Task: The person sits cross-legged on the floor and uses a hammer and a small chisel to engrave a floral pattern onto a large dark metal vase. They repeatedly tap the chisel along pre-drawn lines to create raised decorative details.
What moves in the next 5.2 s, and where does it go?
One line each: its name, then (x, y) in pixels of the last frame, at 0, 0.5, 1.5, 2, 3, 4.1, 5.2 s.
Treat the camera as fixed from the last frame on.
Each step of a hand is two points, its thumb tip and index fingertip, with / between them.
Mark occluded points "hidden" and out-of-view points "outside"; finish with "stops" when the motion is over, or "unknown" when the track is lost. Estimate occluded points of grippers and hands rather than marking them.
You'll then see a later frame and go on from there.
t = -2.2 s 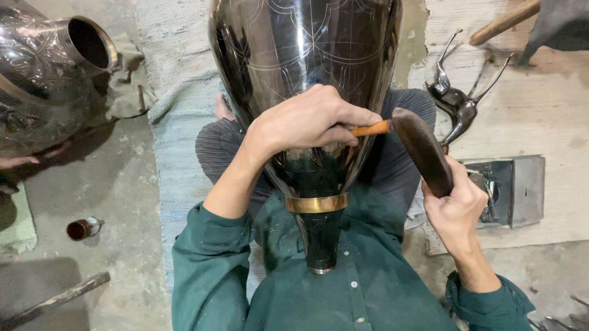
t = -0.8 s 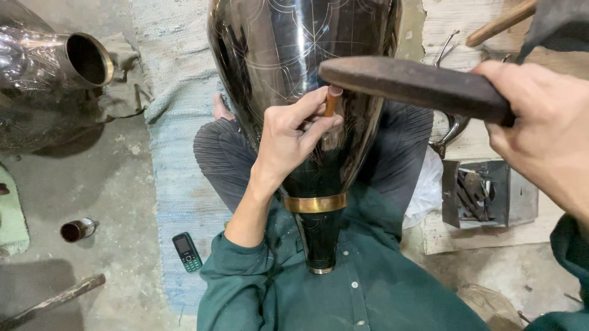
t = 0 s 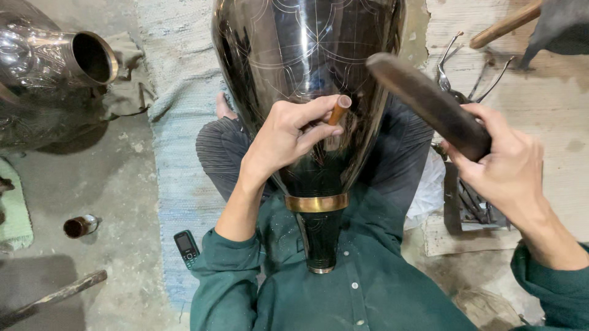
small orange-handled chisel: (338, 112) (344, 116) (322, 120) (320, 122) (323, 133) (322, 115) (348, 118)
dark wooden mallet stick: (437, 110) (469, 106) (414, 96) (419, 91) (417, 117) (438, 86) (470, 101)
left hand: (340, 130)/(345, 97) (342, 134)/(352, 102) (330, 129)/(325, 108) (331, 132)/(322, 108) (332, 141)/(326, 121) (333, 124)/(323, 100) (349, 136)/(350, 102)
right hand: (446, 144)/(463, 110) (458, 135)/(481, 97) (473, 111)/(447, 70) (465, 107)/(449, 74) (484, 136)/(457, 93) (484, 109)/(472, 78) (467, 142)/(483, 101)

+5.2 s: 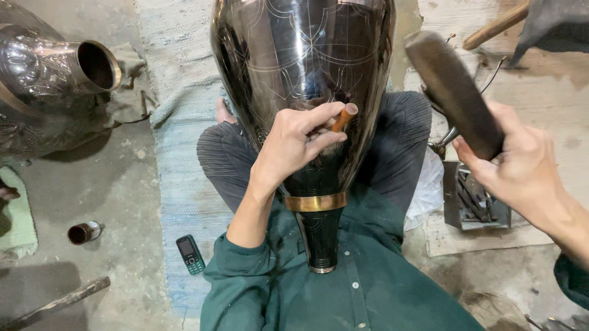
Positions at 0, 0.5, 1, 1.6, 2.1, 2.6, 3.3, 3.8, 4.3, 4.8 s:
small orange-handled chisel: (342, 120) (342, 126) (346, 131) (284, 110) (304, 112) (319, 105) (369, 111) (366, 107) (361, 103) (311, 110)
dark wooden mallet stick: (460, 101) (438, 128) (452, 123) (453, 114) (432, 100) (417, 66) (430, 140) (408, 150) (438, 123) (412, 79)
left hand: (344, 137)/(343, 105) (347, 139)/(347, 114) (345, 147)/(353, 119) (303, 114)/(286, 94) (319, 112)/(296, 98) (331, 114)/(317, 93) (360, 128)/(383, 96) (361, 123)/(381, 91) (357, 121)/(373, 85) (324, 116)/(309, 98)
right hand: (459, 141)/(473, 101) (475, 143)/(463, 117) (459, 151)/(468, 113) (457, 157)/(471, 127) (470, 128)/(461, 87) (471, 96)/(466, 54) (438, 164)/(451, 142) (417, 178)/(425, 143) (453, 138)/(465, 113) (469, 91)/(454, 57)

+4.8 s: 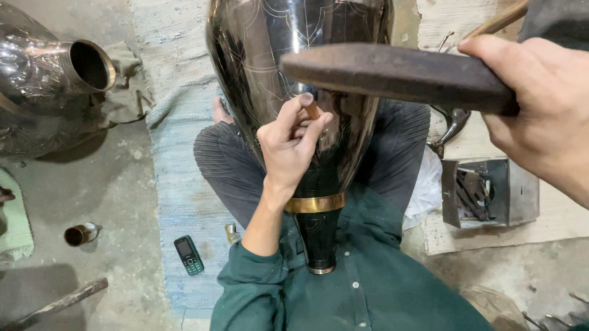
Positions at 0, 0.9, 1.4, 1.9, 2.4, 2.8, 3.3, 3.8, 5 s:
small orange-handled chisel: (312, 109) (298, 132) (291, 143) (340, 102) (365, 106) (371, 115) (348, 106) (333, 110) (329, 112)
dark wooden mallet stick: (414, 77) (357, 109) (368, 106) (424, 107) (450, 120) (432, 140) (430, 84) (422, 71) (426, 96)
left hand: (325, 116)/(310, 97) (308, 126)/(296, 121) (310, 127)/(297, 121) (345, 121)/(345, 86) (358, 126)/(379, 88) (360, 132)/(385, 101) (350, 126)/(353, 93) (340, 124)/(335, 93) (343, 120)/(333, 99)
right hand: (473, 89)/(458, 55) (449, 84)/(406, 54) (458, 91)/(413, 62) (448, 139)/(449, 109) (453, 145)/(469, 132) (439, 164)/(453, 149) (464, 110)/(464, 79) (463, 109)/(456, 70) (473, 111)/(477, 77)

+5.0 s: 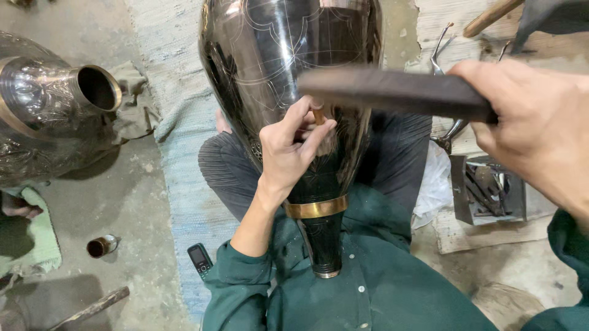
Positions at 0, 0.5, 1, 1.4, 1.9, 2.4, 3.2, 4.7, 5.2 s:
small orange-handled chisel: (318, 115) (352, 111) (361, 116) (368, 128) (370, 139) (330, 110) (347, 114) (374, 139) (374, 143)
dark wooden mallet stick: (412, 93) (440, 116) (436, 130) (428, 153) (447, 169) (409, 125) (432, 122) (433, 171) (439, 176)
left hand: (332, 122)/(319, 102) (350, 127)/(358, 89) (355, 133)/(372, 97) (357, 140)/(385, 116) (353, 147)/(381, 131) (338, 124)/(330, 93) (351, 128)/(352, 91) (358, 147)/(391, 131) (355, 149)/(388, 135)
right hand: (463, 105)/(462, 70) (474, 143)/(476, 110) (458, 154)/(468, 133) (436, 176)/(454, 157) (425, 179)/(447, 159) (429, 149)/(433, 116) (464, 137)/(467, 104) (404, 187)/(418, 180) (410, 188)/(425, 178)

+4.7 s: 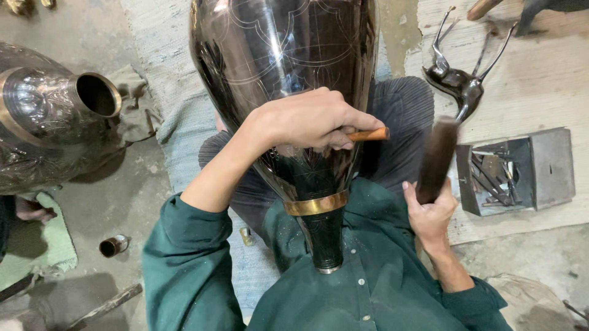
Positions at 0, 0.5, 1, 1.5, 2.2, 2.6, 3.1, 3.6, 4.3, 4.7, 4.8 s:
small orange-handled chisel: (367, 135) (367, 139) (330, 114) (304, 121) (333, 107) (321, 103) (332, 115) (354, 130) (330, 120) (333, 125) (324, 123)
dark wooden mallet stick: (436, 164) (442, 169) (417, 118) (403, 104) (430, 80) (441, 90) (407, 115) (414, 144) (422, 105) (420, 118) (430, 97)
left hand: (351, 145)/(385, 126) (348, 146)/(381, 131) (334, 129)/(335, 96) (318, 125)/(301, 105) (337, 125)/(338, 90) (332, 119)/(325, 84) (335, 134)/(342, 94) (343, 143)/(367, 114) (334, 139)/(334, 106) (334, 140)/(331, 114) (329, 140)/(327, 112)
right hand: (406, 181)/(420, 173) (412, 182)/(427, 171) (442, 130)/(451, 103) (451, 124)/(445, 85) (457, 105)/(469, 67) (448, 125)/(461, 89) (429, 140)/(434, 112) (426, 159)/(437, 147) (458, 132)/(450, 89) (453, 131)/(446, 93) (444, 130)/(446, 90)

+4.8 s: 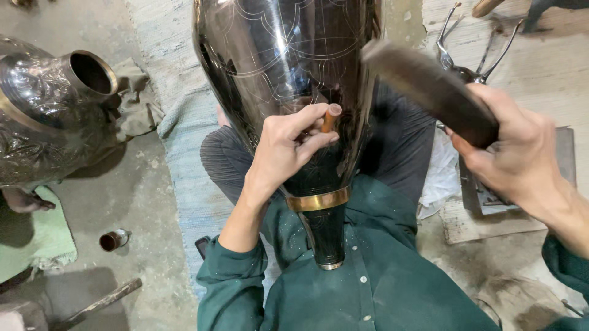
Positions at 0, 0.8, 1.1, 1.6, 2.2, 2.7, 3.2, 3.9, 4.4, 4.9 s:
small orange-handled chisel: (329, 120) (331, 128) (326, 128) (333, 132) (332, 134) (337, 136) (337, 139) (341, 141) (288, 114) (294, 111)
dark wooden mallet stick: (438, 96) (435, 104) (465, 96) (425, 124) (424, 130) (430, 129) (427, 137) (536, 117) (417, 111) (409, 44)
left hand: (333, 137)/(332, 110) (333, 145)/(333, 121) (331, 141)/(331, 116) (337, 145)/(336, 125) (336, 146)/(336, 124) (338, 149)/(342, 127) (337, 154)/(342, 131) (336, 156)/(339, 134) (306, 116)/(285, 95) (307, 112)/(288, 95)
right hand: (452, 130)/(455, 89) (454, 136)/(458, 93) (452, 140)/(469, 103) (463, 144)/(453, 107) (462, 150)/(455, 107) (466, 150)/(456, 113) (461, 156)/(459, 121) (465, 146)/(481, 130) (451, 140)/(440, 100) (447, 89)/(438, 53)

